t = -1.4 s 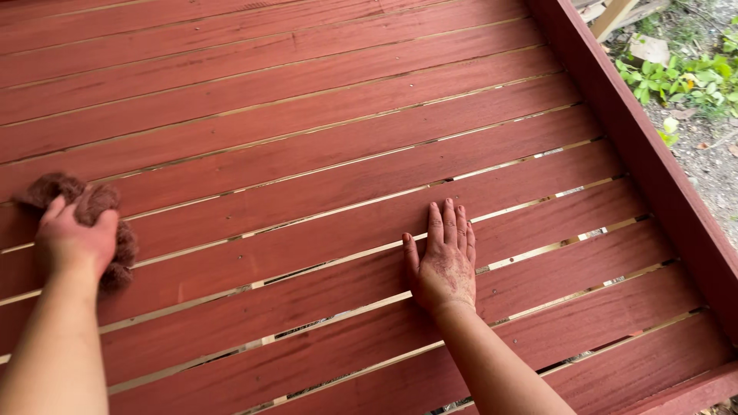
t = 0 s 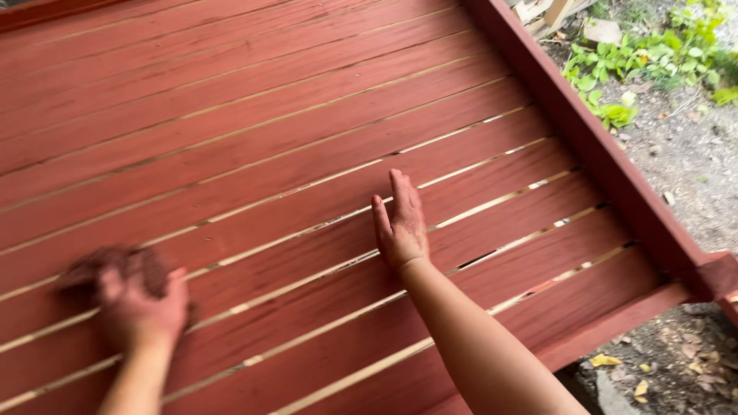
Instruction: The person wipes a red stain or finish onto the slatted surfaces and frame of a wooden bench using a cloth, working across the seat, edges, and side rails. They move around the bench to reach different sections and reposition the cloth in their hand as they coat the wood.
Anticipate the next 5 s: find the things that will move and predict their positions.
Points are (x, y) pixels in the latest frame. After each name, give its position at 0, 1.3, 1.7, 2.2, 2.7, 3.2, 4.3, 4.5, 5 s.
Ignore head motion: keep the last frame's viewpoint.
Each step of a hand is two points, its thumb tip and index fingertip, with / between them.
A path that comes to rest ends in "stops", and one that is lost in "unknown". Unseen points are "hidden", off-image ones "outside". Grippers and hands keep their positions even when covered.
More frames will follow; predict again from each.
reddish-brown stained cloth: (125, 282) (291, 238) (164, 322) (484, 233) (500, 288) (364, 354) (386, 329) (226, 386) (272, 394)
left hand: (180, 272)/(127, 261) (313, 259)/(313, 228) (193, 355)/(166, 307) (507, 285)/(521, 236) (496, 315)/(522, 297) (347, 406)/(369, 377) (371, 383)/(391, 356) outside/(229, 403) outside/(316, 395)
right hand: (377, 199)/(395, 169) (542, 260)/(557, 234) (551, 248)/(575, 220) (572, 254)/(593, 226) (571, 254)/(606, 226) (574, 254)/(610, 226) (519, 259)/(552, 224) (438, 279)/(457, 237) (507, 310)/(528, 269)

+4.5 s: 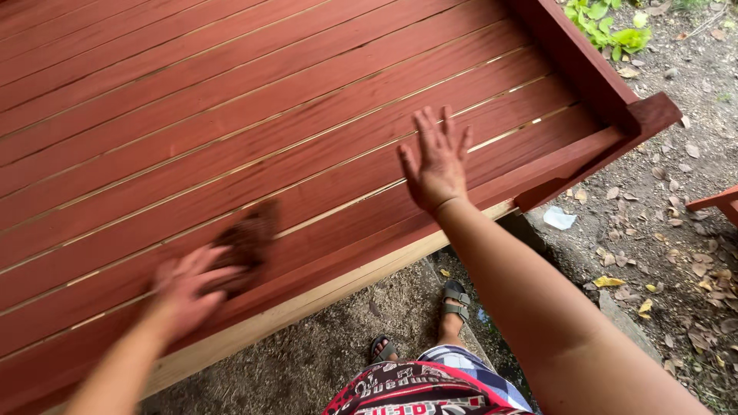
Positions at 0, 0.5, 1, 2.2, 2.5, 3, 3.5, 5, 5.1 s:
reddish-brown stained cloth: (236, 254) (269, 248) (495, 144) (549, 123) (550, 120) (545, 129) (417, 197) (365, 192) (325, 213)
left hand: (223, 294)/(240, 267) (304, 288)/(307, 254) (548, 171)/(556, 149) (571, 172)/(580, 151) (581, 165)/(591, 144) (580, 173)/(590, 122) (415, 236)/(417, 195) (409, 182)/(390, 165) (367, 194)/(360, 184)
right hand: (401, 146)/(418, 111) (458, 164)/(477, 128) (614, 189)/(637, 158) (621, 191)/(644, 164) (615, 188)/(638, 160) (603, 179)/(625, 149) (481, 185)/(492, 149) (333, 127)/(319, 113) (305, 138)/(291, 126)

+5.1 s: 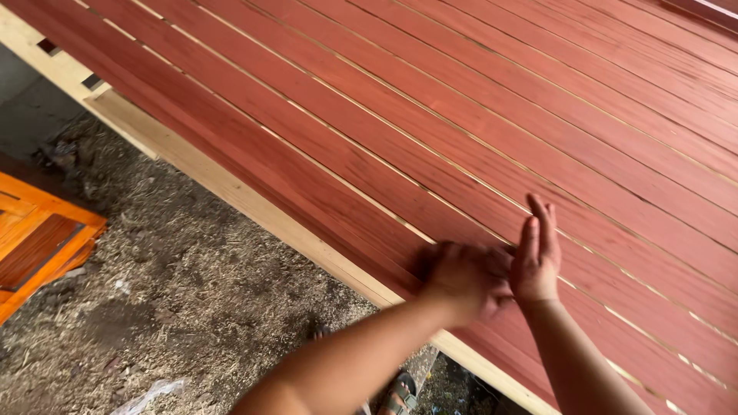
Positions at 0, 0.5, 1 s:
reddish-brown stained cloth: (459, 269) (251, 79) (409, 156)
left hand: (507, 303)/(508, 288) (253, 103)/(271, 85) (420, 177)/(429, 167)
right hand: (529, 220)/(528, 197) (432, 153)/(445, 132) (441, 160)/(471, 140)

